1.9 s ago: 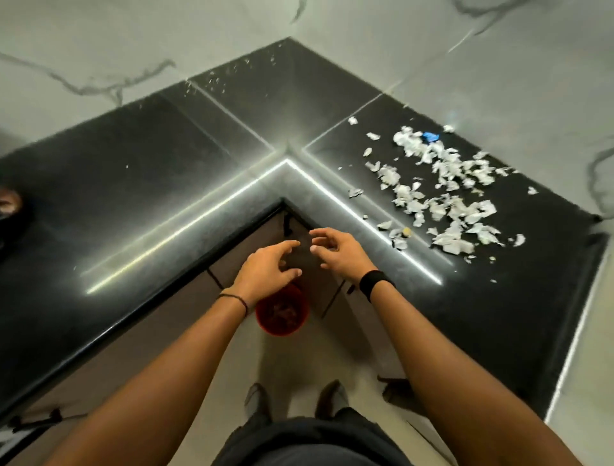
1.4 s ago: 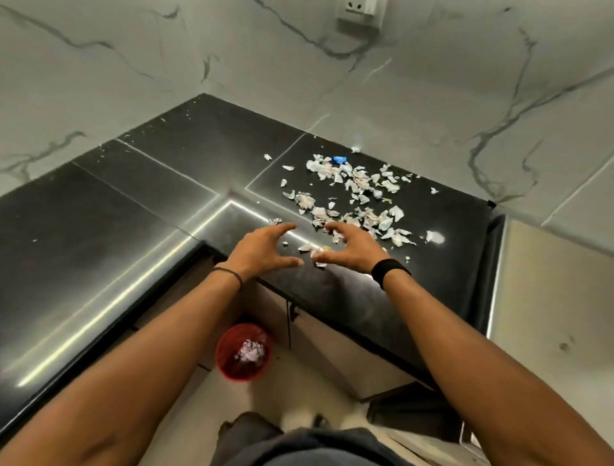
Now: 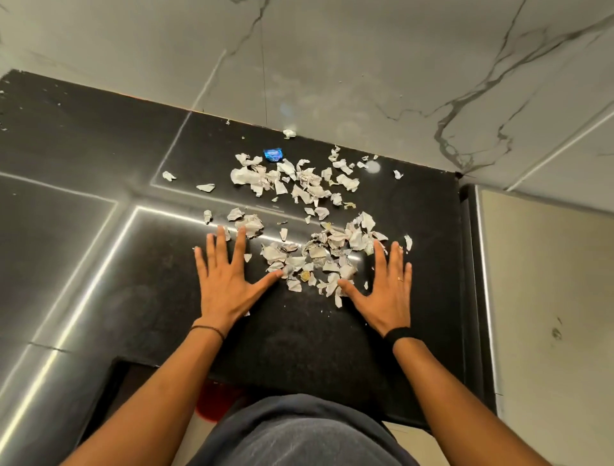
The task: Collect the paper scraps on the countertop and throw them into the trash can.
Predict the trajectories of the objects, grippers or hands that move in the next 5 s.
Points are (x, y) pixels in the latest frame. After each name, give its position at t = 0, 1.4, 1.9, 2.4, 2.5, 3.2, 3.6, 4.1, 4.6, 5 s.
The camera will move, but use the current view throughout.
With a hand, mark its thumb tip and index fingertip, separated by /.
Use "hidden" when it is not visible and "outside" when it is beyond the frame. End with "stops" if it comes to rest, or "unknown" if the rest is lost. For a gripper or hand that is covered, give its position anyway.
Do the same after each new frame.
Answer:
white paper scraps: (312, 231) (308, 246) (308, 255) (310, 263) (311, 261) (314, 245) (305, 249) (235, 305) (139, 460) (188, 415)
left hand: (279, 272)/(242, 226) (298, 204)/(298, 149) (301, 241)/(309, 190) (302, 262)/(308, 223) (298, 256)/(306, 231) (282, 211)/(294, 196) (257, 244)/(261, 223) (214, 381)/(216, 352) outside (183, 441)/(178, 431)
right hand: (340, 279)/(378, 241) (314, 215)/(328, 165) (312, 252)/(310, 198) (324, 263)/(314, 238) (332, 255)/(317, 239) (333, 201)/(328, 188) (322, 192)/(316, 172) (252, 330)/(242, 318) outside/(118, 460) (192, 408)/(188, 403)

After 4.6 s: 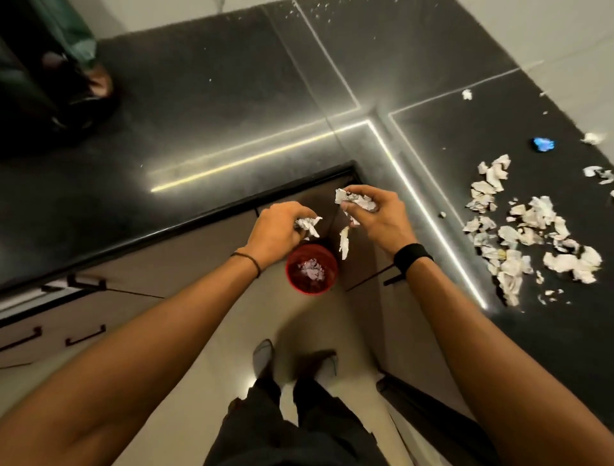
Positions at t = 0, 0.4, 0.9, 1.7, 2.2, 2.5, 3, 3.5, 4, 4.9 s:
white paper scraps: (334, 213) (309, 249) (523, 235) (523, 235) (523, 235) (523, 235) (539, 225) (521, 224) (519, 214) (497, 230)
left hand: (301, 232)/(313, 216) (298, 256)/(299, 249) (311, 257)/(304, 250) (384, 245)/(385, 207) (449, 246)/(467, 202) (471, 237)/(490, 188) (514, 231)/(544, 193) (503, 111)/(494, 79) (557, 183)/(569, 156) (610, 159)/(613, 132)
right hand: (343, 207)/(345, 195) (319, 247)/(317, 242) (320, 249)/(321, 246) (380, 245)/(390, 225) (480, 274)/(538, 259) (492, 272)/(567, 279) (519, 233)/(589, 239) (582, 224)/outside (568, 203)/(605, 201) outside

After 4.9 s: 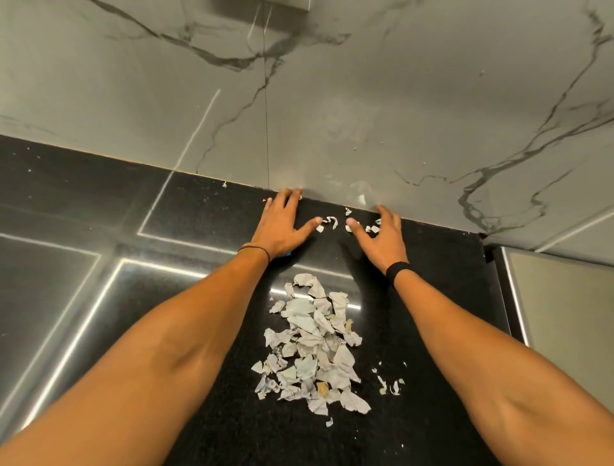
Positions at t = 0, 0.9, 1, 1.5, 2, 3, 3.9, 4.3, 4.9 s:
white paper scraps: (312, 346) (312, 343) (311, 343) (312, 344) (309, 343) (311, 348) (313, 365) (327, 364) (322, 365)
blue wrapper: hidden (275, 306) (275, 308) (275, 308) (275, 308) (275, 308) (285, 326) (292, 331) (288, 329)
left hand: (320, 218)/(300, 187) (290, 261)/(292, 231) (258, 214)/(246, 189) (303, 242)/(294, 209) (286, 239)/(279, 209) (257, 310)/(235, 273) (309, 326)/(317, 284) (317, 336)/(312, 293) (307, 378)/(283, 328)
right hand: (349, 220)/(376, 206) (317, 287)/(324, 257) (319, 283)/(328, 254) (315, 285)/(325, 258) (312, 302)/(326, 268) (314, 305)/(325, 271) (314, 341)/(332, 285) (372, 362)/(404, 327) (345, 400)/(383, 360)

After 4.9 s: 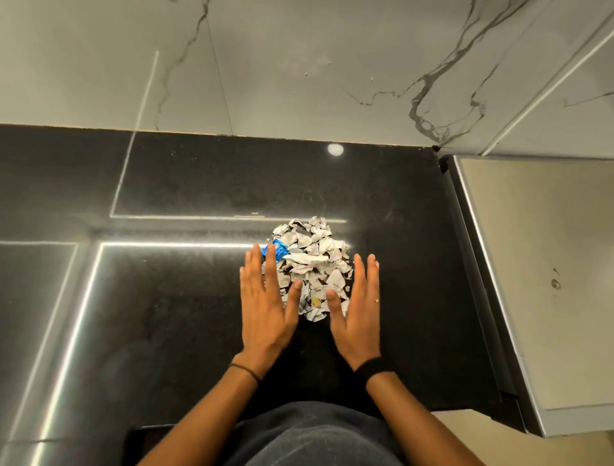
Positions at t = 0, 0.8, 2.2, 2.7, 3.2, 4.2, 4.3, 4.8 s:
white paper scraps: (309, 269) (303, 269) (285, 221) (207, 395) (234, 446) (294, 265) stops
left hand: (298, 281)/(270, 245) (297, 305)/(306, 234) (274, 269)/(275, 258) outside outside (223, 461)/(213, 450) outside/(213, 465) outside
right hand: (331, 288)/(359, 257) (312, 302)/(310, 234) (332, 247)/(317, 231) outside/(215, 456) outside (244, 423)/(234, 425) (249, 435)/(238, 433) outside

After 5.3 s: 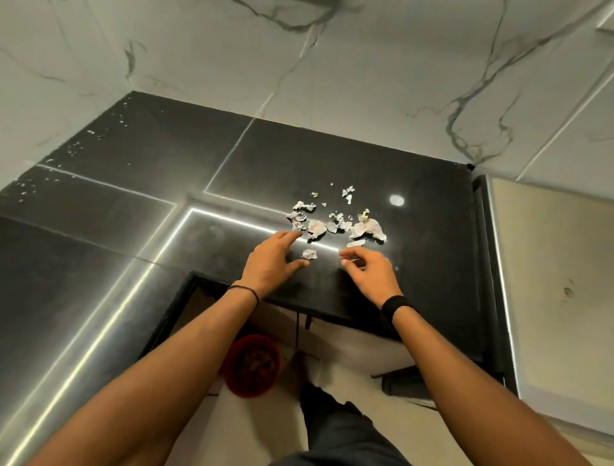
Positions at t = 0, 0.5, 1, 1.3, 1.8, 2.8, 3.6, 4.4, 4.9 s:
white paper scraps: (334, 224) (336, 226) (332, 222) (333, 224) (333, 232) (329, 230) (333, 233) (336, 236) (333, 229)
left hand: (308, 262)/(300, 230) (325, 242)/(326, 197) (318, 225)/(312, 186) (329, 216)/(314, 180) (332, 218)/(332, 195) (324, 225)/(328, 200) (310, 241)/(313, 203) (309, 225)/(319, 223) (304, 217)/(314, 212)
right hand: (343, 263)/(339, 256) (334, 238)/(353, 197) (340, 218)/(350, 189) (325, 205)/(339, 173) (335, 223)/(333, 204) (348, 224)/(341, 203) (346, 241)/(354, 204) (358, 236)/(348, 229) (347, 203)/(344, 201)

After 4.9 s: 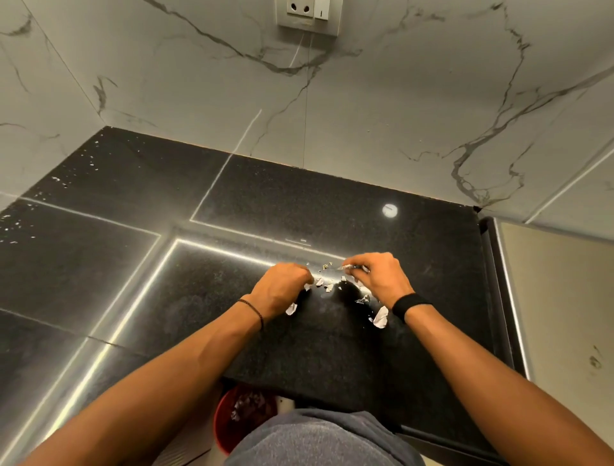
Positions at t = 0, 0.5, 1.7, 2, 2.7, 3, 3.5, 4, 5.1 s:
white paper scraps: (331, 282) (277, 292) (326, 277) (326, 277) (326, 277) (326, 277) (333, 281) (339, 295) (339, 293)
left hand: (301, 285)/(311, 278) (246, 304)/(255, 291) unknown
right hand: (349, 271)/(345, 267) (283, 294)/(277, 290) unknown

